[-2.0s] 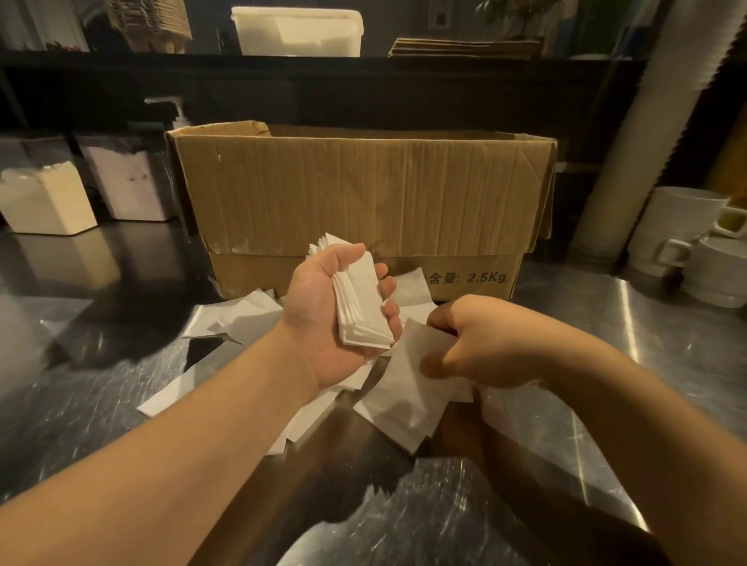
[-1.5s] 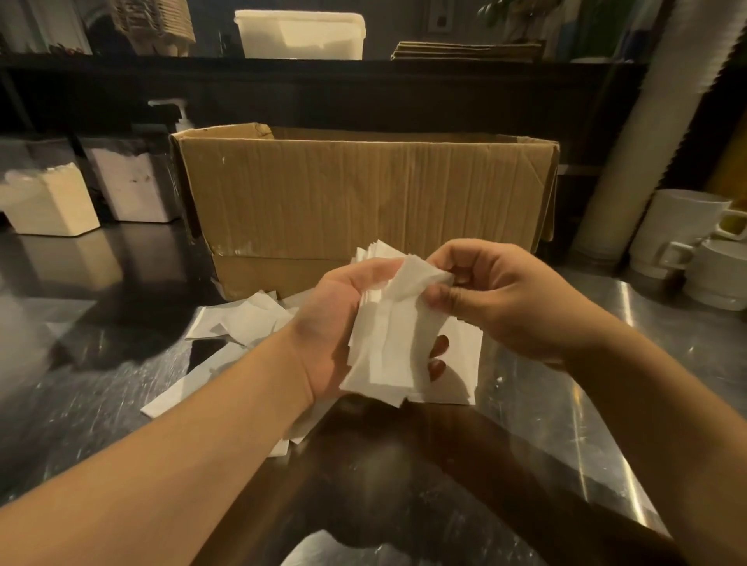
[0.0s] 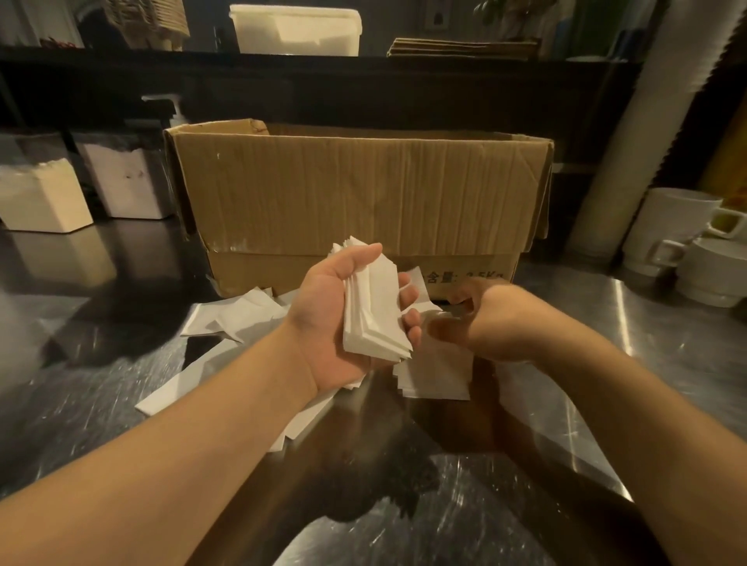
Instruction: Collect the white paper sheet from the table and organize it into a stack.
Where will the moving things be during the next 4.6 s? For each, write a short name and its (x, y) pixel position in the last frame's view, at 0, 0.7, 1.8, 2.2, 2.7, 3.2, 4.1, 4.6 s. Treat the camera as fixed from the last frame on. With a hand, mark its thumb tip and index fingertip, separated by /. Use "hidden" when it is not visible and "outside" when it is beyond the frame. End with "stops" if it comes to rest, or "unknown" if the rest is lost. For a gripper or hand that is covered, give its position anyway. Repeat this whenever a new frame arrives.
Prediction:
stack of white paper sheets: (373, 303) (372, 305) (373, 304) (372, 306) (371, 305) (372, 306) (371, 302) (393, 328)
white paper sheet: hidden hidden hidden hidden (436, 322) (439, 328) (397, 314) hidden
thin bundle of white paper sheets: (437, 364) (430, 367) (438, 352) (438, 338) (460, 350) stops
left hand: (389, 256)/(418, 279) (385, 260)/(415, 280) (384, 259)/(414, 281) (387, 264)/(416, 284) (385, 262)/(415, 282) (386, 262)/(416, 282) (394, 259)/(432, 282) (415, 269)/(437, 290)
right hand: (426, 325)/(441, 300) (430, 312)/(431, 296) (446, 393)/(428, 344) (444, 349)/(427, 325) (441, 319)/(431, 305) (442, 309)/(431, 307) (421, 274)/(411, 288) (416, 269)/(411, 254)

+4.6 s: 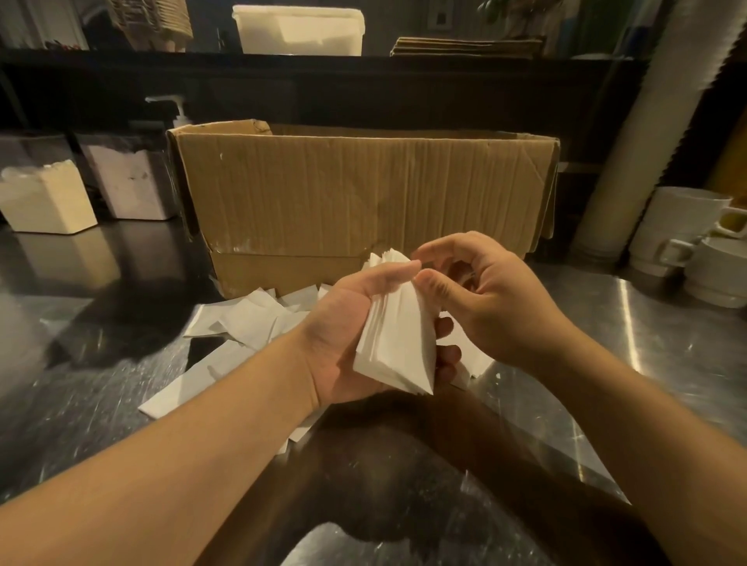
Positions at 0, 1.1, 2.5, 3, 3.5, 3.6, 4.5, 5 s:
stack of white paper sheets: (397, 329) (377, 309) (377, 307) (378, 312) (387, 311) (380, 310) stops
white paper sheet: hidden (441, 324) (446, 326) (415, 311) hidden hidden hidden hidden
white paper sheet: hidden hidden hidden hidden hidden (449, 334) (439, 325) (460, 306)
left hand: (420, 270)/(442, 291) (389, 262)/(414, 281) (387, 262)/(414, 281) (402, 263)/(441, 281) (404, 264)/(432, 285) (397, 263)/(423, 284) (391, 265)/(418, 283) (387, 263)/(413, 280)
right hand: (420, 269)/(415, 255) (431, 327)/(436, 305) (449, 308)/(440, 303) (433, 280)/(418, 286) (442, 295)/(444, 281) (430, 353)/(438, 325) (447, 309)/(450, 326) (453, 275)/(457, 279)

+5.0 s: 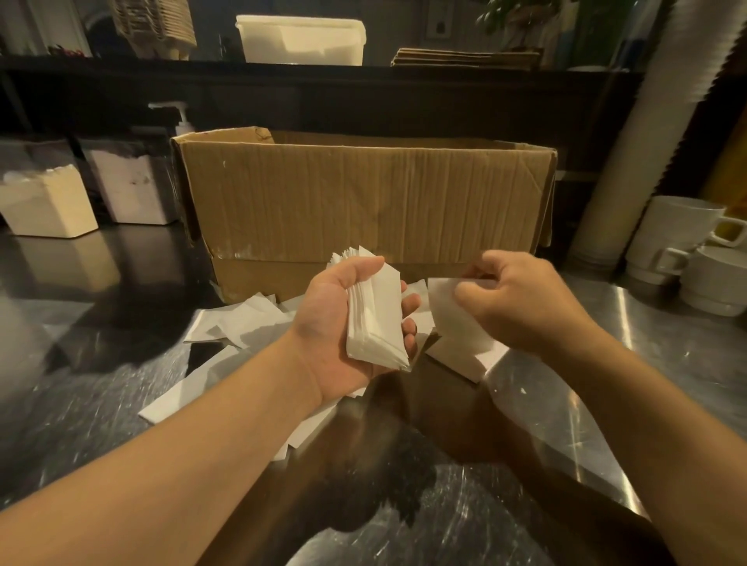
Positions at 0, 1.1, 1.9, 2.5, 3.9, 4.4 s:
stack of white paper sheets: (377, 315) (394, 319) (457, 307) (488, 373) (492, 381) (487, 376)
white paper sheet: (459, 313) (402, 316) hidden hidden hidden hidden
left hand: (387, 270)/(413, 287) (425, 296)/(430, 281) (452, 338)/(442, 290) (467, 399)/(467, 315) (480, 396)/(481, 335) (467, 397)/(476, 328)
right hand: (452, 282)/(456, 287) (431, 259)/(440, 258) (463, 338)/(463, 299) (505, 395)/(494, 327) (506, 406)/(495, 355) (508, 404)/(499, 355)

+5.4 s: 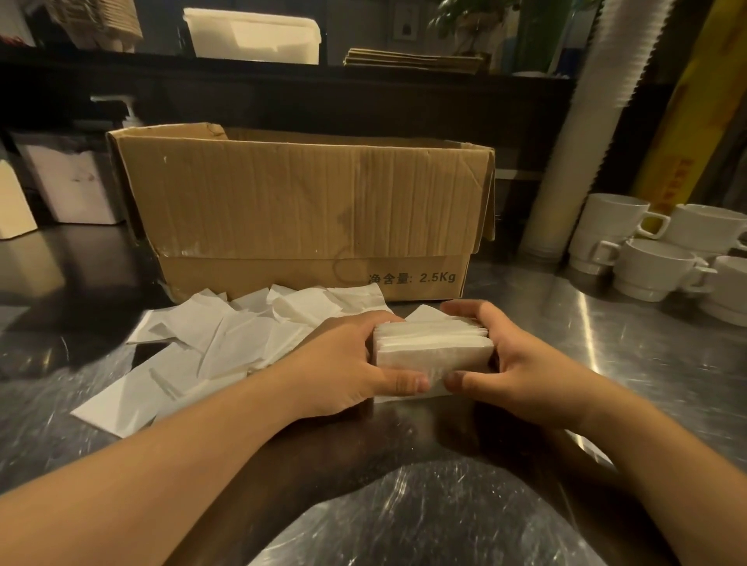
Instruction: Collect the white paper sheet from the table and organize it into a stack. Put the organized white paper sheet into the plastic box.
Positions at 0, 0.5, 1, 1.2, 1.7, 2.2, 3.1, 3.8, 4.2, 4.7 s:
stack of white paper sheets: (432, 356) (435, 353) (427, 256) (410, 162) outside outside outside (263, 28) (267, 29) outside
left hand: (431, 384)/(417, 336) (415, 367)/(408, 338) (407, 280)/(391, 284) (395, 178)/(378, 211) outside outside outside (250, 14)/(253, 12) (257, 25)/(260, 30) outside
right hand: (441, 380)/(437, 312) (452, 371)/(445, 333) (452, 247)/(440, 245) (433, 152)/(424, 172) outside outside outside (274, 43)/(278, 47) (277, 20)/(279, 24) outside

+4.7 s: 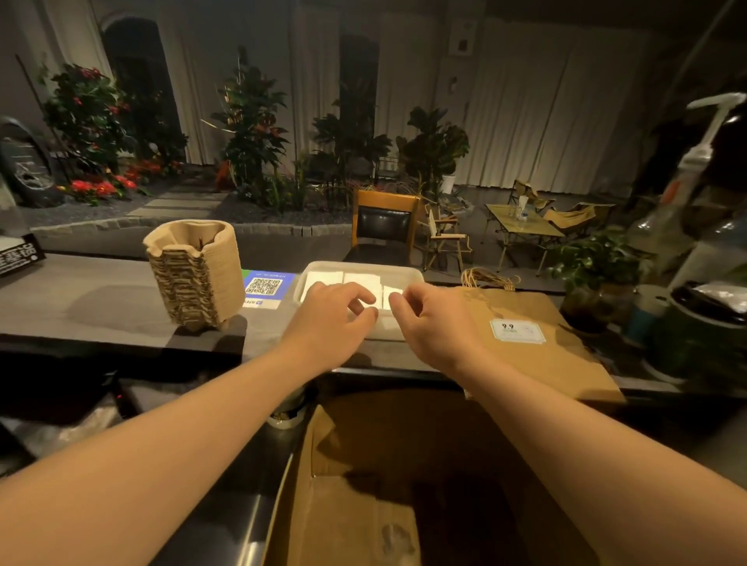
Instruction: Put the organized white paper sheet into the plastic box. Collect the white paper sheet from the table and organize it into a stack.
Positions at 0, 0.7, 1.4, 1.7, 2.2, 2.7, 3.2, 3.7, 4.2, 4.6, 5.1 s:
left hand: (375, 303)/(377, 298) outside outside outside outside outside outside outside outside outside outside
right hand: (391, 294)/(397, 315) outside outside outside outside outside outside outside outside outside outside

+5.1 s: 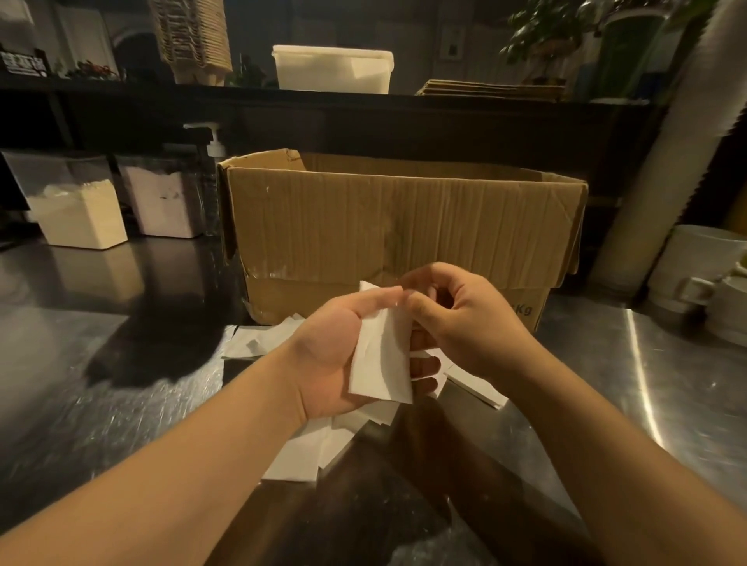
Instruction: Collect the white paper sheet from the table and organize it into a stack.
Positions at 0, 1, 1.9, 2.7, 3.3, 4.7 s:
stack of white paper sheets: (383, 348) (342, 319) (342, 322) (382, 356) (358, 326) (383, 355)
white paper sheet: hidden (404, 353) (404, 307) (382, 356) hidden hidden
thin bundle of white paper sheets: (476, 384) (476, 384) (476, 384) (476, 384) (486, 378) (393, 341)
left hand: (404, 294)/(437, 317) (348, 268)/(377, 287) (353, 267)/(374, 286) (413, 299)/(431, 316) (370, 277)/(402, 300) (404, 271)/(440, 307)
right hand: (403, 292)/(400, 289) (404, 346)/(392, 333) (424, 286)/(409, 281) (394, 305)/(383, 291) (462, 354)/(484, 351) (405, 308)/(400, 290)

